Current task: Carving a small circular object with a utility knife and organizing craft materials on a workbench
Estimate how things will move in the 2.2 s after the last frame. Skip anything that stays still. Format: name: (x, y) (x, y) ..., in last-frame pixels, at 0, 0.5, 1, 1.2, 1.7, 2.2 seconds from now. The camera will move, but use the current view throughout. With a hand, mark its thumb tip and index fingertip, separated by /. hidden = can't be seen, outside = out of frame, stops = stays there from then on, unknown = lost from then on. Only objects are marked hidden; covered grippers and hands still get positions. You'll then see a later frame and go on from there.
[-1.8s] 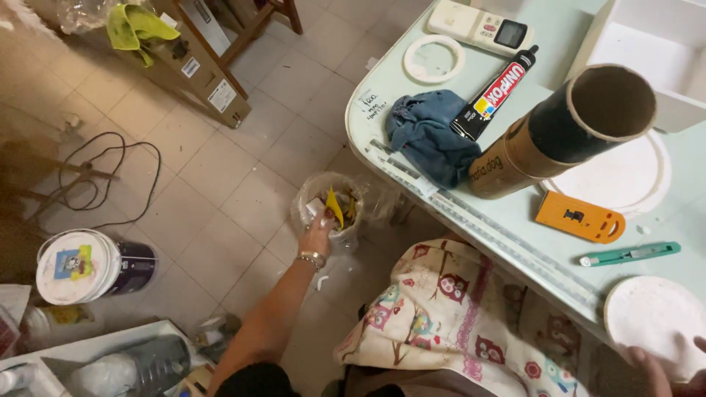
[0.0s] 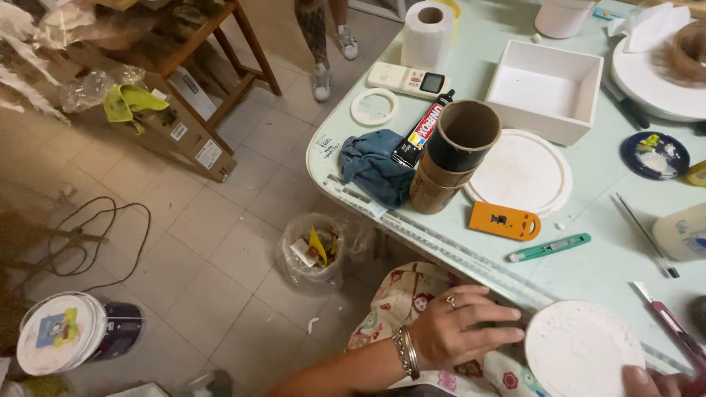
left hand: (506, 342)/(518, 334) (441, 364)/(446, 336) (432, 336)/(437, 317) (426, 335)/(426, 334) (427, 339)/(418, 344) (422, 340)/(420, 344)

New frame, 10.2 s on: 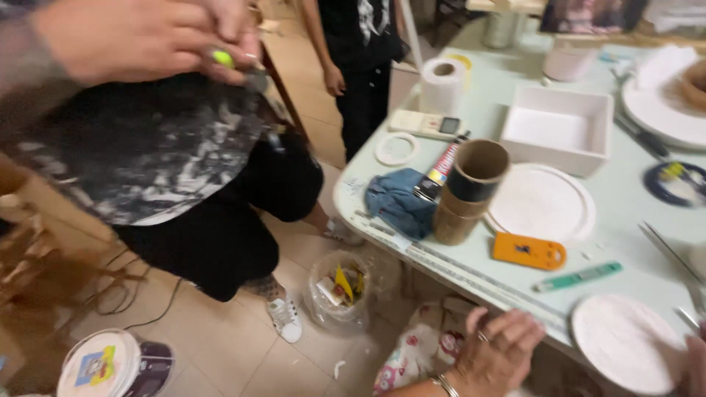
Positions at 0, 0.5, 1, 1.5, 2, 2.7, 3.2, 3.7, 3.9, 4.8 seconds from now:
left hand: (509, 336)/(526, 322) (562, 363)/(560, 327) (607, 376)/(614, 351) (484, 343)/(483, 332) (486, 328)/(487, 295) (468, 345)/(474, 327) (528, 374)/(542, 385) (658, 393)/(659, 326) (650, 388)/(653, 325) (644, 380)/(645, 326)

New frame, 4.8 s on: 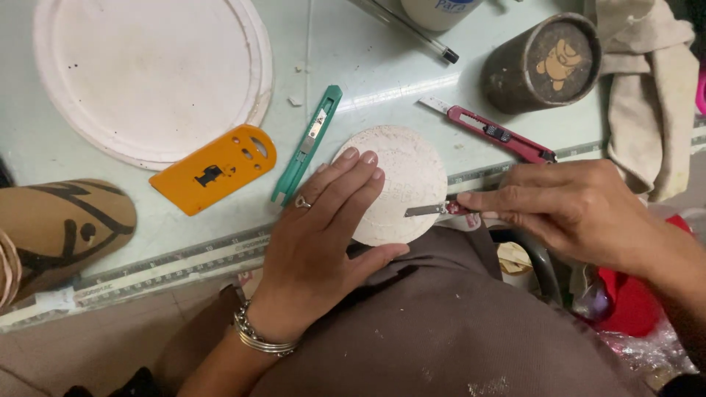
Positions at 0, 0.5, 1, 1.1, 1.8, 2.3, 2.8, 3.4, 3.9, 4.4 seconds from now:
dark red utility knife with dark blade: (461, 207) (455, 208) (458, 212) (453, 212) (452, 234) (481, 230) (496, 198) (477, 279) (513, 209) (457, 219)
left hand: (409, 244)/(382, 177) (409, 246)/(381, 179) (408, 245)/(380, 179) (409, 243)/(381, 178) (409, 242)/(384, 177) (423, 233)/(380, 174) (422, 231)/(382, 173) (449, 289)/(429, 259) (272, 331)/(300, 276) (342, 265)/(338, 251)
right hand: (494, 218)/(466, 201) (492, 206)/(464, 206) (497, 213)/(466, 210) (489, 220)/(464, 211) (487, 247)/(458, 228) (509, 246)/(496, 221) (508, 221)/(499, 200) (506, 284)/(482, 270) (524, 221)/(533, 198) (474, 229)/(471, 207)

